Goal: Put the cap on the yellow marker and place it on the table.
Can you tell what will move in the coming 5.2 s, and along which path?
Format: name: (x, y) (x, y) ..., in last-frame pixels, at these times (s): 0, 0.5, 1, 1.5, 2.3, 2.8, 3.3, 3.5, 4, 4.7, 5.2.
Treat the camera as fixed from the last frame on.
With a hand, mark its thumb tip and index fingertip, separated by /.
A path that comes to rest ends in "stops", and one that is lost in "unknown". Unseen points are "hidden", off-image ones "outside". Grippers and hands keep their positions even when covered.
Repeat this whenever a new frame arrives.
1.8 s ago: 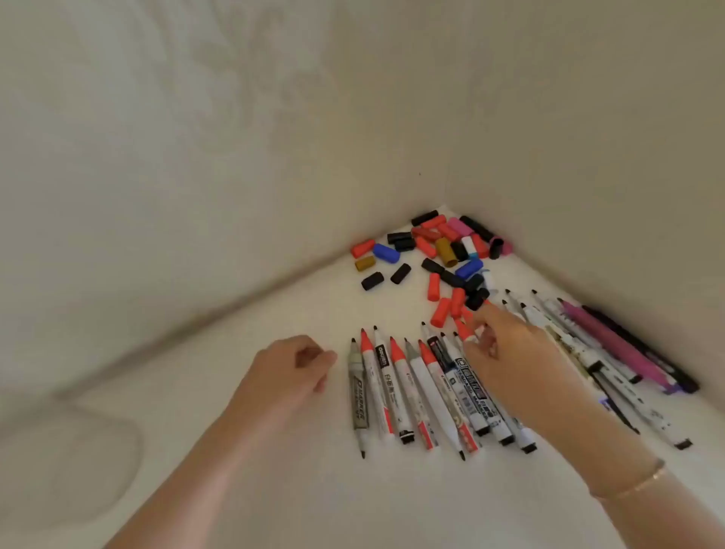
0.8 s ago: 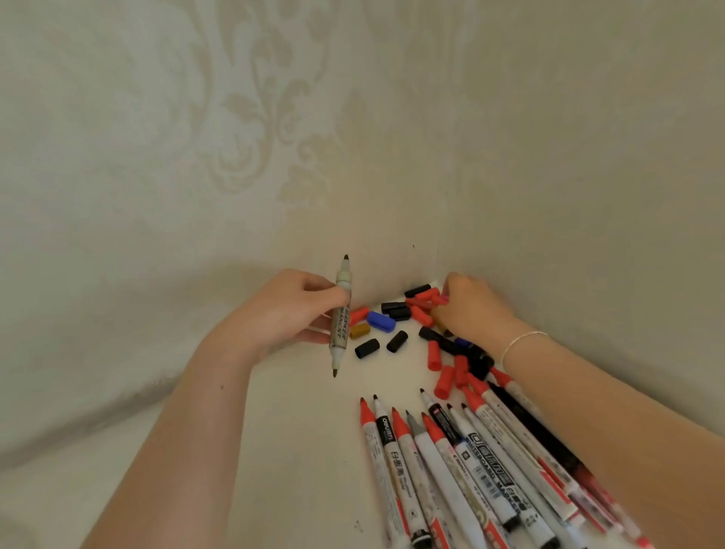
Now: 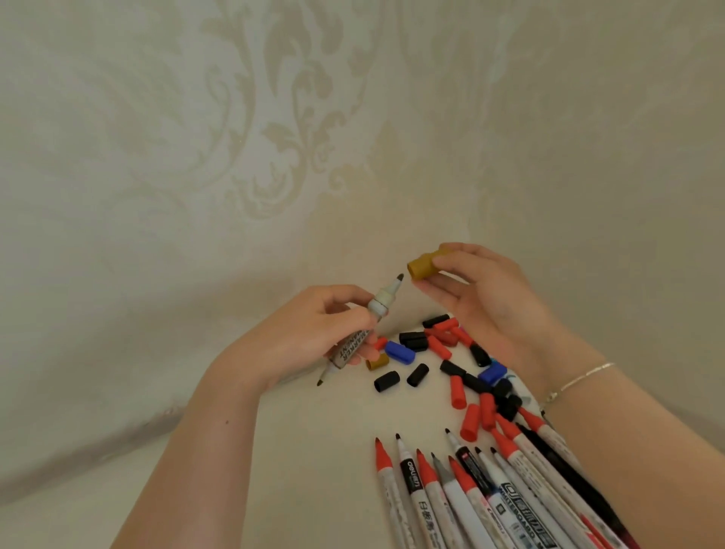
yellow double-ended marker: (360, 331) (356, 332) (363, 311) (322, 307) (256, 208) (290, 245) (327, 265) (321, 261) (330, 293) (316, 386) (319, 384)
large yellow cap: (427, 265) (399, 275) (391, 289) (334, 258) (232, 175) (262, 251) hidden hidden hidden hidden hidden
small yellow cap: (377, 361) (377, 361) (377, 361) (377, 361) (343, 286) (378, 270) (388, 268) (383, 267) (384, 299) (351, 378) (351, 377)
red marker with white barrel: (393, 498) (393, 498) (393, 498) (393, 498) (393, 498) (393, 498) (393, 498) (393, 498) (393, 498) (387, 483) (384, 473)
left hand: (376, 316)/(393, 314) (383, 309)/(394, 307) (374, 308)/(384, 317) (349, 287)/(342, 277) (282, 207)/(236, 127) (317, 259)/(289, 247) (359, 274)/(367, 268) (355, 274)/(363, 268) (360, 306)/(361, 302) (304, 405)/(303, 377) (312, 377)/(312, 361)
right hand: (431, 260)/(432, 246) (405, 269)/(400, 249) (391, 289)/(394, 276) (384, 347)/(369, 348) (347, 300)/(338, 283) (383, 270)/(369, 259) (386, 255)/(373, 251) (379, 252)/(370, 249) (374, 286)/(365, 289) (375, 461)/(365, 436) (367, 455)/(372, 435)

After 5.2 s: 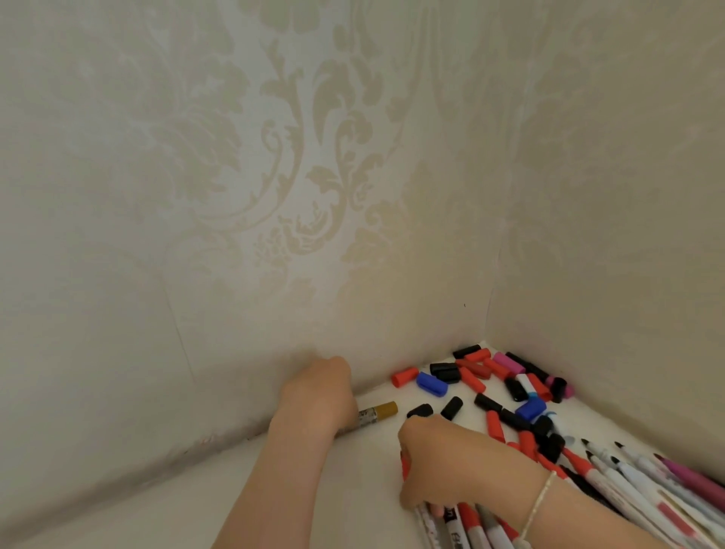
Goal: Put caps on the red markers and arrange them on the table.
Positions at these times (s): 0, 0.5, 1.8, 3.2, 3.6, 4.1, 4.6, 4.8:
yellow double-ended marker: (361, 419) (347, 441) stops
red marker with white barrel: (423, 515) (467, 372) (485, 346) (448, 322) (397, 403) outside outside outside
red marker with white barrel: (473, 530) (473, 530) (473, 530) (473, 530) (473, 530) outside (506, 535) (570, 437)
red cap: (404, 376) (409, 374) (388, 295) (406, 299) (401, 322) (399, 465) (390, 463) (390, 463)
left hand: (345, 409)/(343, 391) (406, 370)/(419, 355) (393, 295)/(383, 285) (421, 304)/(412, 277) (400, 335)/(396, 321) (384, 483)/(371, 452) (419, 379)/(415, 380) (458, 392)/(488, 392)
right hand: (404, 494)/(409, 472) (452, 349)/(482, 338) (433, 331)/(428, 319) (415, 317)/(425, 322) (451, 379)/(452, 366) outside/(486, 536) (466, 495)/(497, 484) (542, 402)/(550, 401)

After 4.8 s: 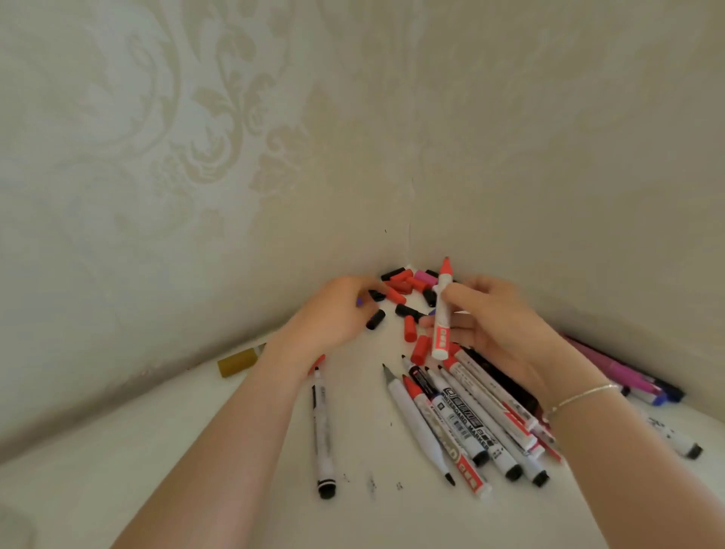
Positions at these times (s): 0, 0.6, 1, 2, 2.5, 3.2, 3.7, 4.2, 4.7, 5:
red marker with white barrel: (443, 309) (458, 299) (449, 298) (456, 280) (367, 367) (361, 414) stops
red marker with white barrel: (496, 391) (496, 391) (496, 391) (496, 391) (496, 391) (481, 370) (478, 330) (451, 315) (448, 294) (446, 289)
red cap: (410, 328) (394, 271) (396, 263) (412, 264) (345, 306) (354, 366) stops
red cap: (420, 350) (420, 350) (420, 350) (420, 350) (420, 350) (420, 350) (408, 328) (413, 284) (415, 264) (418, 267)
left hand: (373, 301)/(398, 297) (397, 279)/(392, 260) (401, 267)/(400, 257) (429, 279)/(428, 257) (359, 328)/(357, 320) (390, 318)/(390, 320) (417, 308)/(420, 293) (410, 278)/(414, 268) (431, 266)/(419, 255) (432, 270)/(421, 256)
right hand: (433, 292)/(440, 292) (444, 302)/(435, 285) (434, 299)/(429, 289) (429, 291)/(427, 279) (470, 337)/(463, 338) (457, 350)/(473, 347) (457, 318)/(468, 302) (442, 320)/(440, 306) (434, 286)/(429, 271) (436, 281)/(437, 279)

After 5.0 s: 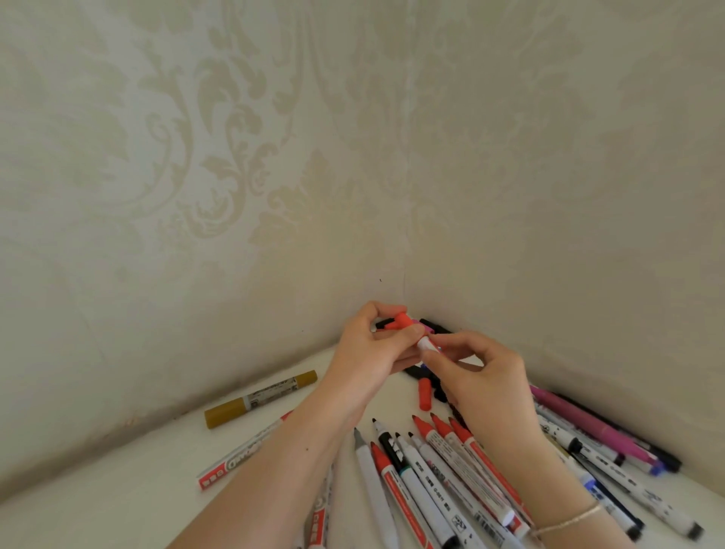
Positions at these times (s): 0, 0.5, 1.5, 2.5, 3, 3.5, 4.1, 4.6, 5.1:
red marker with white barrel: (322, 506) (322, 506) (322, 403) (252, 449) (273, 470) stops
red marker with white barrel: (432, 350) (254, 381) (257, 414) stops
red marker with white barrel: (466, 470) (466, 470) (466, 470) (437, 405) (457, 360) (450, 357) (420, 367) (428, 360) (313, 317)
red cap: (337, 428) (337, 428) (322, 340) (296, 422) (309, 441) stops
red cap: (407, 324) (299, 349) (298, 397) stops
red cap: (425, 394) (425, 394) (425, 394) (425, 394) (425, 389) (408, 389) (388, 342) (398, 332) (312, 261)
left hand: (421, 327)/(410, 311) (302, 370)/(294, 354) (337, 357)/(315, 373) (280, 424)/(278, 402) (427, 380)/(450, 361) (409, 376)/(416, 367) (376, 335)/(401, 336) (406, 334)/(424, 325) (327, 279)/(317, 251)
right hand: (423, 339)/(424, 337) (397, 376)/(393, 355) (439, 404)/(436, 393) (420, 383)/(435, 390) (452, 343)/(456, 348) (445, 346)/(449, 347) (415, 368)/(412, 364) (416, 362)/(413, 352) (444, 377)/(449, 382)

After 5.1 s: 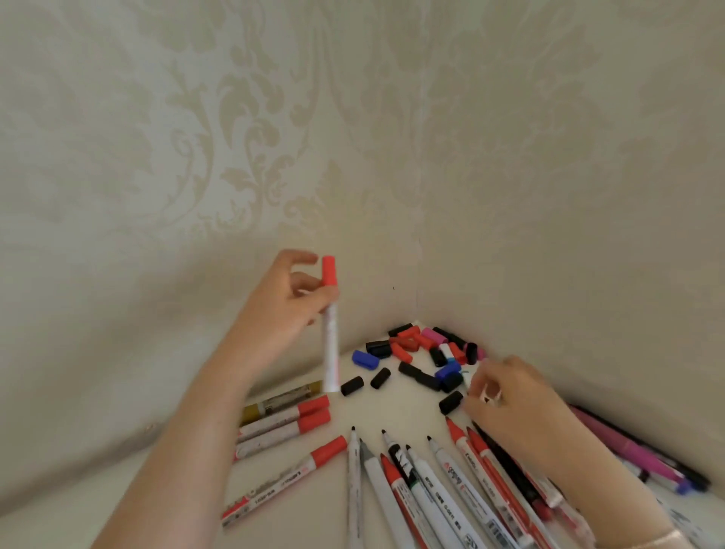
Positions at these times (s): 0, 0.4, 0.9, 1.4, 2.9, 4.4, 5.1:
red marker with white barrel: (330, 326) (274, 430) (280, 451) hidden (283, 466) stops
red marker with white barrel: (488, 481) (489, 486) (459, 404) (474, 373) (469, 368) (456, 374) (307, 396)
red cap: (328, 271) (316, 411) (318, 426) (327, 436) stops
red cap: (401, 352) (401, 352) (401, 352) (401, 353) (412, 319) (416, 339) (342, 350)
left hand: (342, 287)/(333, 260) (304, 428)/(315, 409) (305, 438)/(298, 416) (390, 349)/(408, 344) (414, 328)/(418, 315) (440, 349)/(440, 341) (340, 370)/(336, 354)
right hand: (459, 387)/(464, 392) (448, 425)/(459, 424) (445, 365)/(451, 368) (464, 367)/(459, 351) (460, 374)/(451, 350) (441, 372)/(428, 350) (456, 425)/(452, 420)

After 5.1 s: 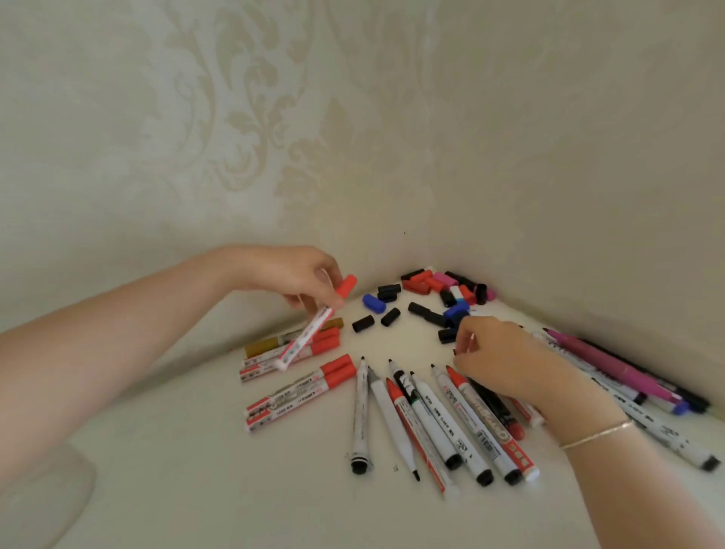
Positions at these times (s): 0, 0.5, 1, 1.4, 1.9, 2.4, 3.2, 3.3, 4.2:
red marker with white barrel: (314, 325) (288, 371) stops
thick red marker with white barrel: (494, 424) (492, 425) (488, 308) (491, 309) (485, 308) (469, 309) (444, 307) (444, 307) (282, 359)
red cap: (347, 286) (329, 353) stops
wide red cap: (417, 286) (417, 286) (417, 286) (435, 285) (447, 277) (440, 282) (420, 295) (420, 292) (325, 335)
left hand: (346, 306)/(344, 293) (323, 355)/(330, 339) (420, 268)/(433, 254) (431, 285)/(434, 283) (449, 279)/(446, 273) (442, 292)/(450, 281) (443, 291)/(441, 298) (442, 290)/(441, 290) (323, 348)/(324, 331)
right hand: (456, 355)/(452, 351) (458, 383)/(460, 374) (484, 283)/(487, 290) (487, 294)/(491, 289) (478, 287)/(476, 282) (464, 309)/(453, 289) (430, 300)/(441, 307) (433, 302)/(440, 305) (497, 312)/(477, 306)

